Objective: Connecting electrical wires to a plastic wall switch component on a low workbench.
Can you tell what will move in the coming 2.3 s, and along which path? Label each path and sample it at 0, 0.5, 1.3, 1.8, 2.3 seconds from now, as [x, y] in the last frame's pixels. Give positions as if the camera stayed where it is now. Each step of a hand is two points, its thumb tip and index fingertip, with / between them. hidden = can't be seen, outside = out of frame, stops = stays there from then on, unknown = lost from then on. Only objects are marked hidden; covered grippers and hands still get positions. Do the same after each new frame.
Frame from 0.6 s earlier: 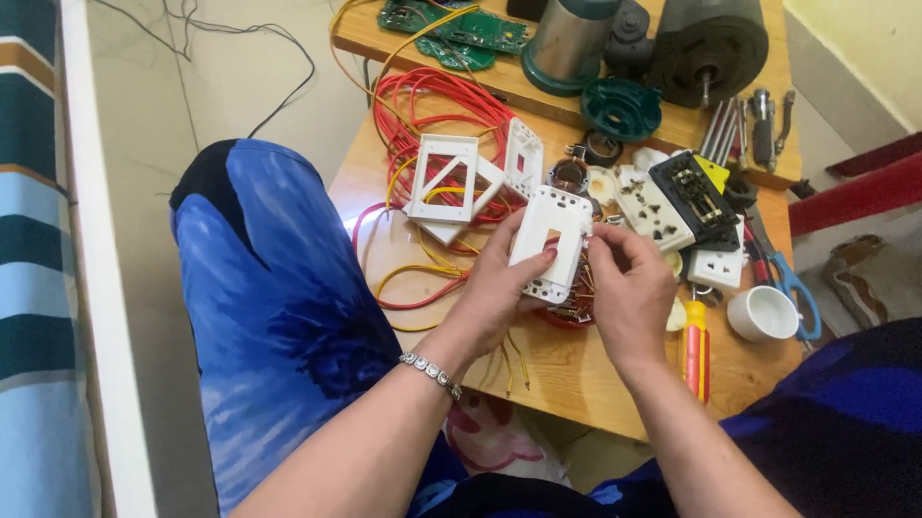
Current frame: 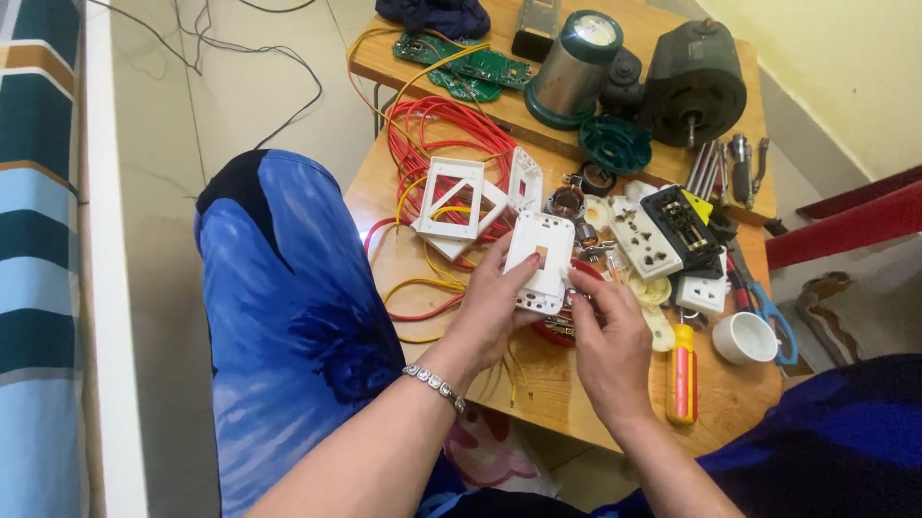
white plastic wall switch plate: [539, 262] [576, 294] [566, 294] [566, 284] [565, 274]
left hand: [537, 255]/[514, 236] [578, 295]/[566, 267] [558, 280]/[552, 263] [558, 279]/[556, 261] [563, 290]/[560, 263]
right hand: [576, 300]/[569, 276] [624, 299]/[617, 281] [570, 319]/[570, 306] [593, 308]/[596, 296] [589, 305]/[591, 297]

